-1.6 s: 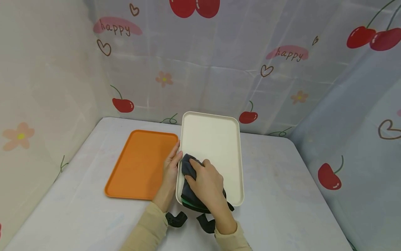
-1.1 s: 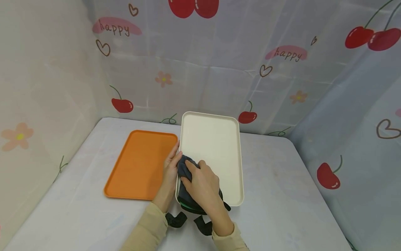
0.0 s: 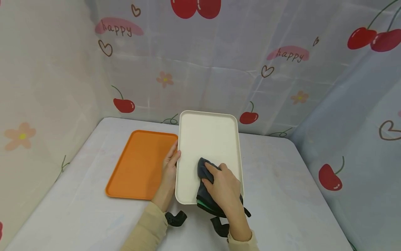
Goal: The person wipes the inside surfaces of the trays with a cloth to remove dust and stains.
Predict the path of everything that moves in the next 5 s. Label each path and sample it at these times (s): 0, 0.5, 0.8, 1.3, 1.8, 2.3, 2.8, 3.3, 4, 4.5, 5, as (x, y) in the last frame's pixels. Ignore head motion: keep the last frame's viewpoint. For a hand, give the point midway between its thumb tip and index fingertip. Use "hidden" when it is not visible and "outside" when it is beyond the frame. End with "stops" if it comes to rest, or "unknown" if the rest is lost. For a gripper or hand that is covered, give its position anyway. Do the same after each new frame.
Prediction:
dark gray and green cloth: (208, 189) (227, 191) (232, 193) (230, 193) (226, 195) (218, 197) (204, 199) (188, 201) (191, 202) (212, 200) (227, 201)
right hand: (205, 172) (227, 173) (234, 175) (233, 175) (229, 176) (220, 179) (204, 181) (186, 184) (190, 184) (212, 182) (228, 183)

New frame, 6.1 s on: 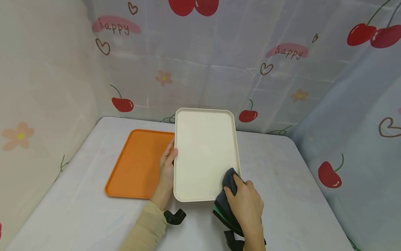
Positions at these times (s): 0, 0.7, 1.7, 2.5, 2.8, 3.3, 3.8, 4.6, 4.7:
cream white tray: (206, 154) (207, 155) (209, 156) (210, 156) (210, 155) (208, 155) (207, 155) (209, 164) (209, 165)
dark gray and green cloth: (226, 201) (207, 204) (185, 210) (189, 219) (195, 221) (218, 219) (236, 219) (242, 213) (242, 212)
left hand: (177, 142) (178, 143) (180, 144) (180, 144) (180, 144) (179, 143) (178, 144) (185, 150) (187, 151)
right hand: (231, 182) (209, 185) (182, 192) (183, 203) (190, 204) (214, 202) (234, 199) (244, 192) (244, 191)

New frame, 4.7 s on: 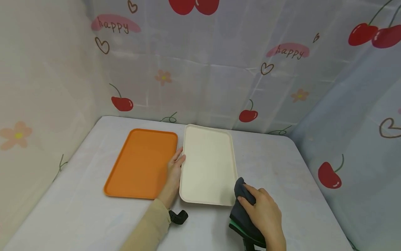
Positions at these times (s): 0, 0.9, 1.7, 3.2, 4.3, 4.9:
dark gray and green cloth: (242, 212) (242, 192) (239, 192) (236, 186) (233, 186) (232, 188)
left hand: (186, 150) (190, 155) (192, 151) (113, 144) (121, 153) (124, 153)
right hand: (244, 192) (246, 174) (243, 173) (238, 168) (235, 169) (235, 171)

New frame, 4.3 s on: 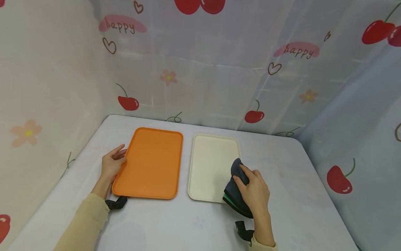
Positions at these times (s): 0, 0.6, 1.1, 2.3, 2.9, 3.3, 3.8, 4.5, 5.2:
orange tray: (150, 162) (151, 162) (152, 162) (155, 159) (166, 150) (174, 149) (184, 146) (188, 147) (196, 153)
dark gray and green cloth: (237, 188) (237, 190) (236, 190) (235, 190) (234, 170) (221, 145) (210, 130) (212, 130) (191, 131)
left hand: (126, 152) (129, 152) (133, 151) (133, 147) (138, 139) (146, 137) (156, 134) (161, 134) (170, 138)
right hand: (239, 171) (240, 172) (239, 173) (238, 173) (236, 153) (224, 127) (213, 113) (216, 112) (194, 113)

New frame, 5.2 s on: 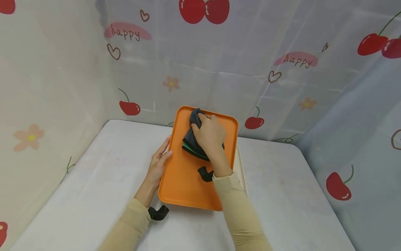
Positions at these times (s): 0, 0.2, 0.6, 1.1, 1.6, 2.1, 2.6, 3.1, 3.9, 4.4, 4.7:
orange tray: (199, 158) (202, 159) (201, 159) (197, 157) (191, 153) (188, 150) (189, 151) (190, 151) (193, 152) stops
dark gray and green cloth: (194, 136) (186, 136) (182, 137) (184, 137) (197, 138) (212, 141) (212, 143) (201, 144) (178, 147) (172, 148) (173, 149)
left hand: (173, 143) (176, 144) (174, 144) (170, 142) (164, 139) (161, 138) (162, 139) (163, 139) stops
right hand: (197, 118) (189, 119) (182, 121) (185, 122) (200, 122) (217, 124) (217, 125) (206, 127) (179, 131) (171, 132) (171, 133)

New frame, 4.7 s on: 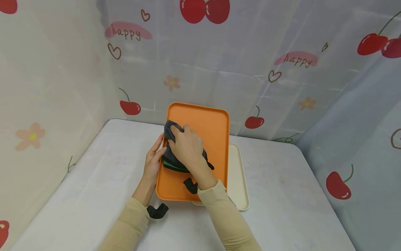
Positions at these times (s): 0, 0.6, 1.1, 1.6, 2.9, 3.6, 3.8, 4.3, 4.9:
orange tray: (194, 152) (192, 152) (188, 149) (185, 148) (190, 149) (192, 152) (192, 151) (192, 151) (188, 149)
dark gray and green cloth: (174, 149) (180, 150) (195, 151) (211, 155) (190, 157) (171, 160) (170, 159) (172, 161) (188, 161)
left hand: (166, 139) (165, 139) (161, 137) (158, 137) (162, 138) (164, 139) (164, 139) (163, 139) (160, 137)
right hand: (172, 133) (179, 135) (196, 135) (213, 138) (191, 140) (170, 142) (169, 143) (170, 145) (189, 145)

